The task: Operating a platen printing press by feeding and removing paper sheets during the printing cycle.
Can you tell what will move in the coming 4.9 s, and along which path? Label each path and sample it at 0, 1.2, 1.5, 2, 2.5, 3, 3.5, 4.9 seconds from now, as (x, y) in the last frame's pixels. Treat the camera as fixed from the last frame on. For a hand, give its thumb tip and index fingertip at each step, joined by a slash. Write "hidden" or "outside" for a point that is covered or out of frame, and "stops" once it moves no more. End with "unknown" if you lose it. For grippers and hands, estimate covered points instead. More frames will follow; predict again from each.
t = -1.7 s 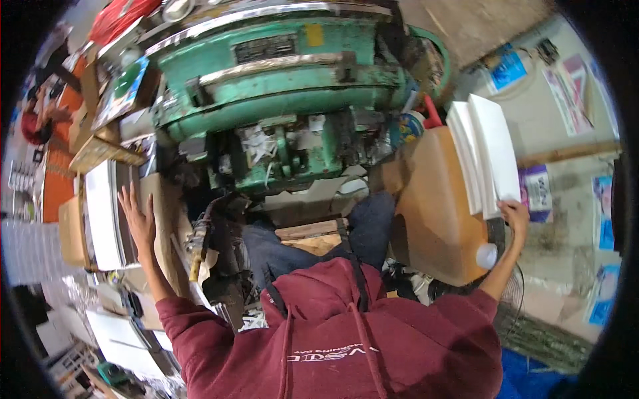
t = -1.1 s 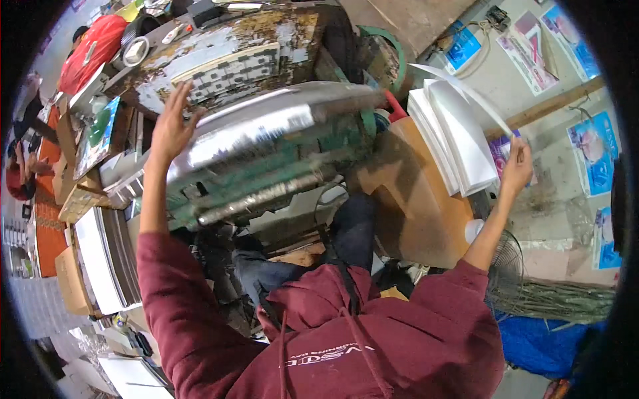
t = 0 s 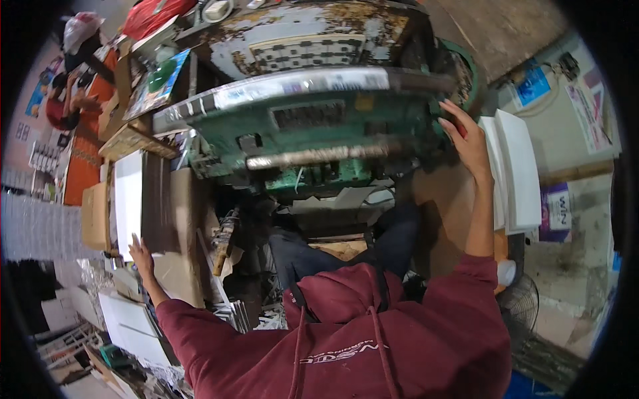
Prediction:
white paper sheet: hidden hidden (321, 87) (342, 192) (114, 194) (126, 204) (126, 185) (126, 185)
white paper sheet: (520, 170) (521, 137) (541, 148) (332, 140) hidden hidden hidden (181, 187)
white paper sheet: hidden hidden (522, 163) (522, 163) (522, 163) (521, 156) (521, 160) (310, 100)
left hand: (140, 243)/(129, 235) (188, 154)/(171, 134) (254, 91)/(249, 64) (293, 236)/(283, 193) (124, 262)/(110, 233) (142, 239)/(123, 247) (139, 219)/(116, 225) (138, 268)/(130, 229)
right hand: (446, 123)/(447, 108) (530, 188)/(531, 186) (564, 192)/(564, 188) (410, 143)/(405, 140) (402, 93)/(405, 75) (518, 201)/(530, 203) (520, 208)/(525, 211) (385, 109)/(381, 92)

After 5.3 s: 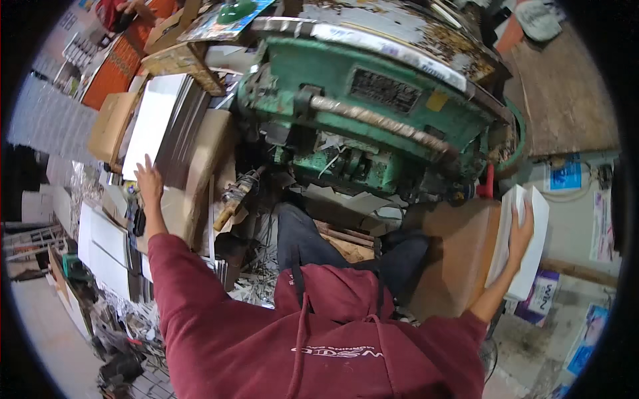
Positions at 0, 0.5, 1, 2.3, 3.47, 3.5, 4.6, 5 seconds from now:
white paper sheet: hidden hidden hidden (175, 104) (152, 125) (152, 125) (152, 125) hidden
white paper sheet: (532, 242) (529, 242) (531, 241) (388, 96) hidden hidden (355, 191) (137, 115)
white paper sheet: hidden hidden hidden (532, 247) (532, 239) (532, 239) (393, 117) (489, 130)
left hand: (151, 165)/(143, 150) (153, 162)/(141, 156) (164, 152)/(139, 148) (132, 181)/(139, 145) (213, 113)/(191, 91) (227, 106)/(205, 81) (277, 218)/(306, 190) (126, 178)/(124, 147)
right hand: (514, 210)/(526, 204) (508, 284)/(517, 287) (512, 285)/(514, 287) (471, 143)/(475, 125) (512, 283)/(514, 285) (510, 283)/(513, 286) (455, 153)/(449, 156) (513, 162)/(513, 157)

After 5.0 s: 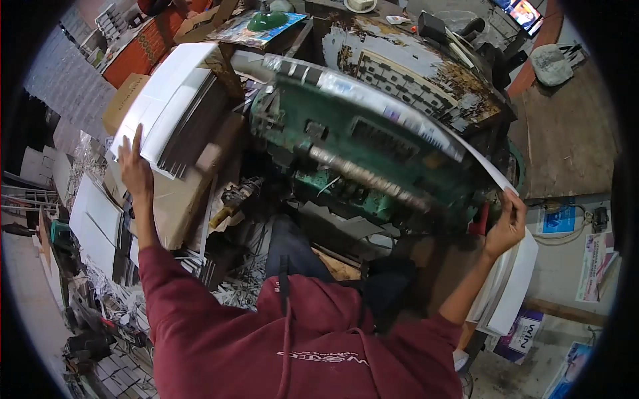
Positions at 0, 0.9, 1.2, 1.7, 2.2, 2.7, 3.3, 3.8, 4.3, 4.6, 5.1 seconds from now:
white paper sheet: (160, 98) (169, 111) (169, 111) (169, 111) (169, 111) (169, 111) (169, 111) (169, 111) (169, 111) (169, 111) hidden
white paper sheet: (484, 163) (406, 252) (399, 245) (422, 148) (383, 153) hidden hidden hidden (398, 154) (374, 223) (180, 96)
white paper sheet: (517, 284) (517, 284) (517, 284) (517, 284) (517, 284) (517, 284) (514, 282) (517, 277) (505, 209) (383, 174) hidden
left hand: (136, 156)/(142, 125) (342, 234)/(357, 195) (336, 196)/(327, 192) (336, 141)/(352, 125) (297, 177)/(293, 146) (319, 165)/(306, 127) (341, 179)/(347, 149) (359, 184)/(371, 154) (352, 155)/(349, 125) (307, 239)/(323, 206) (132, 157)/(139, 129)
right hand: (505, 196)/(505, 192) (484, 240)/(483, 237) (482, 245)/(486, 235) (470, 225)/(472, 218) (434, 195)/(437, 185) (499, 280)/(509, 281) (486, 316)/(495, 319) (497, 317)/(496, 320) (514, 290)/(520, 278) (439, 224)/(438, 215) (490, 189)/(497, 173)

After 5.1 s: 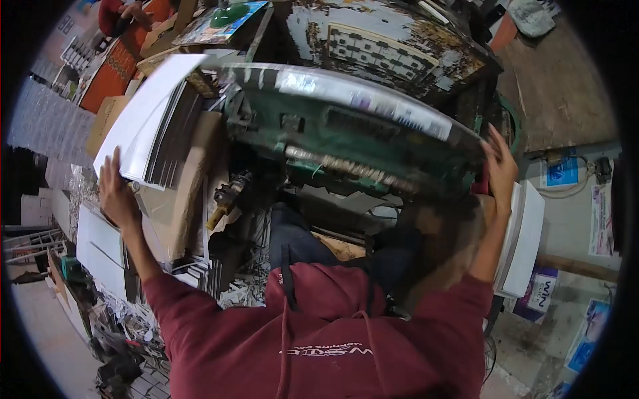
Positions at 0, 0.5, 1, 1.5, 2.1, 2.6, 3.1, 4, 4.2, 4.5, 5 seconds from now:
white paper sheet: (143, 112) (142, 125) (147, 125) (147, 125) (147, 125) hidden hidden hidden hidden hidden hidden
white paper sheet: hidden hidden hidden hidden (341, 202) (141, 122) (155, 119) stops
white paper sheet: (527, 239) (527, 236) (529, 233) (550, 244) (364, 134) hidden hidden hidden (384, 100) (371, 136) (185, 115)
left hand: (118, 179)/(118, 151) (139, 179)/(132, 157) (140, 168)/(127, 171) (249, 76)/(234, 49) (263, 222)/(283, 197) (135, 165)/(133, 147) (150, 165)/(126, 164) (322, 72)/(319, 34) (343, 90)/(336, 55) (327, 167)/(320, 130) (132, 181)/(136, 145)
right hand: (485, 145)/(490, 128) (505, 274)/(519, 277) (505, 277)/(514, 277) (547, 282)/(550, 276) (424, 176)/(421, 165) (477, 153)/(481, 138) (506, 276)/(515, 279) (521, 283)/(528, 274) (505, 275)/(514, 272) (504, 275)/(513, 275) (510, 278)/(508, 278)

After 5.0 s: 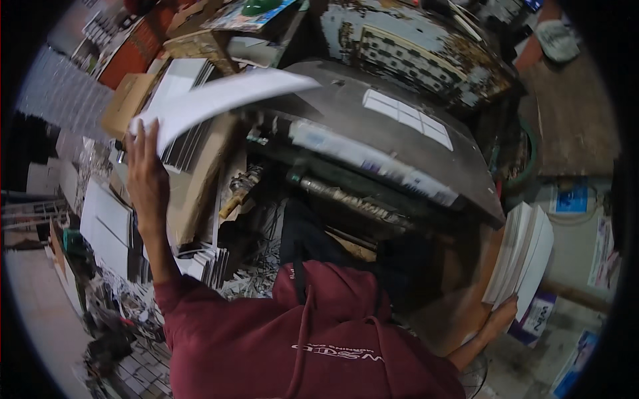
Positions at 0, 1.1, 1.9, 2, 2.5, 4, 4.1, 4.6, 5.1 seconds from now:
white paper sheet: (215, 98) (167, 105) stops
white paper sheet: (535, 261) (542, 269) (537, 192) (482, 164) (398, 120) (452, 231) (468, 220) (441, 160) (404, 121)
left hand: (149, 159)/(159, 122) (202, 112)/(178, 95) (409, 121)/(414, 120) (383, 129)/(391, 128) (338, 112)/(318, 72) (323, 162)/(326, 158) (332, 137)/(335, 131) (345, 143)/(357, 131) (309, 150)/(316, 133)
right hand: (511, 297)/(510, 298) (540, 307)/(546, 302) (557, 262)/(565, 252) (521, 238)/(523, 222) (437, 162)/(454, 155) (504, 196)/(500, 187) (515, 197)/(513, 190) (479, 216)/(478, 205) (442, 131)/(455, 127)

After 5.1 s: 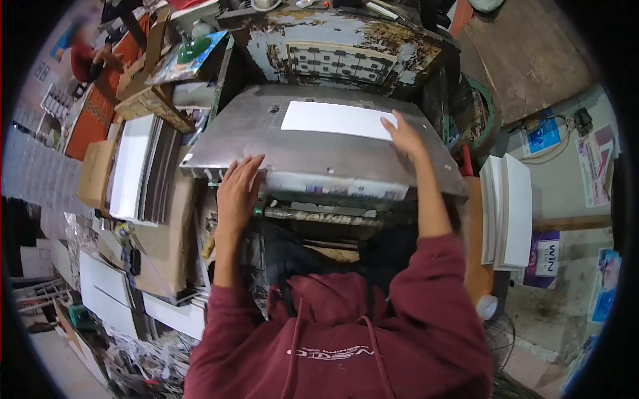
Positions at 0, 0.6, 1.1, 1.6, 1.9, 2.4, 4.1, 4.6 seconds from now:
white paper sheet: (337, 120) hidden hidden hidden (362, 111) (345, 154) (275, 130) (247, 145)
white paper sheet: (517, 209) (517, 209) (515, 213) (517, 201) (518, 201) (518, 202) (542, 199) (394, 144)
left hand: (259, 174)/(260, 157) (244, 197)/(235, 175) (315, 175)/(322, 154) (345, 158)/(354, 131) (319, 122)/(319, 95) (322, 178)/(309, 144) (234, 199)/(227, 175) (219, 210)/(211, 188)
right hand: (383, 116)/(398, 108) (452, 122)/(459, 112) (500, 255)/(508, 256) (511, 243)/(513, 244) (511, 245)/(511, 249) (503, 245)/(512, 245) (553, 253)/(551, 252) (467, 180)/(460, 177)

